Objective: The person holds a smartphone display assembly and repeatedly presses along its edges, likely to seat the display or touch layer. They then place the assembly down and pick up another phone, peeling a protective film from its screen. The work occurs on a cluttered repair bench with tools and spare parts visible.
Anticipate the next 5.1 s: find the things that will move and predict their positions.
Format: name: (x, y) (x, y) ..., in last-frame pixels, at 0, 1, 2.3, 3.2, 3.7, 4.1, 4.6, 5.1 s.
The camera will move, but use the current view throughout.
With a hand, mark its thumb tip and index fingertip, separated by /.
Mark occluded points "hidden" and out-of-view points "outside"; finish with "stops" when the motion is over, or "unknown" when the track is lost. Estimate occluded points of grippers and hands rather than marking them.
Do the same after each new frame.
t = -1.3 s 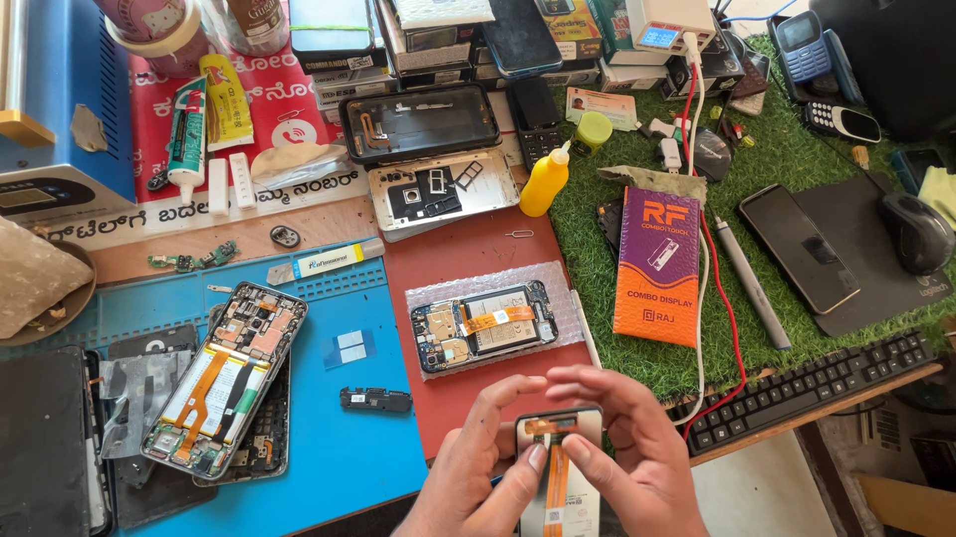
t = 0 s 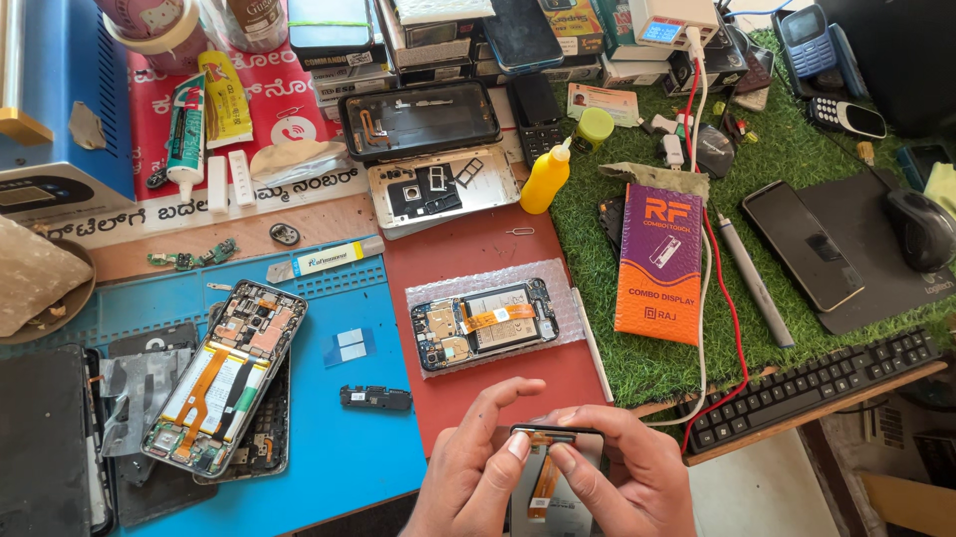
left hand: (514, 439)/(532, 388) (511, 437)/(540, 417) (511, 443)/(535, 427) (513, 439)/(534, 434) stops

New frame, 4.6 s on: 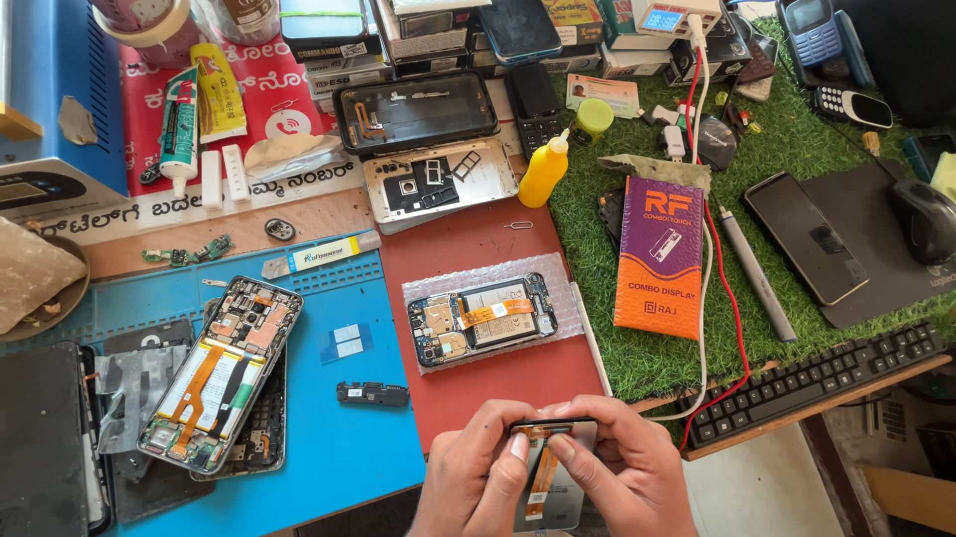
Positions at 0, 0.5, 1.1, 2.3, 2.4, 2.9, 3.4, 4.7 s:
smartphone display assembly with orange flex cable: (551, 476) (552, 478) (540, 452) (612, 379) (608, 381) (607, 295) (636, 304) (541, 405)
left hand: (515, 435)/(533, 429) (512, 434)/(528, 434) (466, 398)/(486, 380) (533, 414)/(562, 405) (532, 412)/(564, 404) (513, 410)/(533, 391) (546, 439)/(542, 392) (548, 447)/(515, 375)
right hand: (564, 446)/(562, 411) (563, 448)/(559, 415) (585, 425)/(574, 397) (583, 437)/(568, 351) (577, 432)/(568, 347) (580, 355)/(593, 267) (651, 349)/(635, 264) (596, 401)/(540, 380)

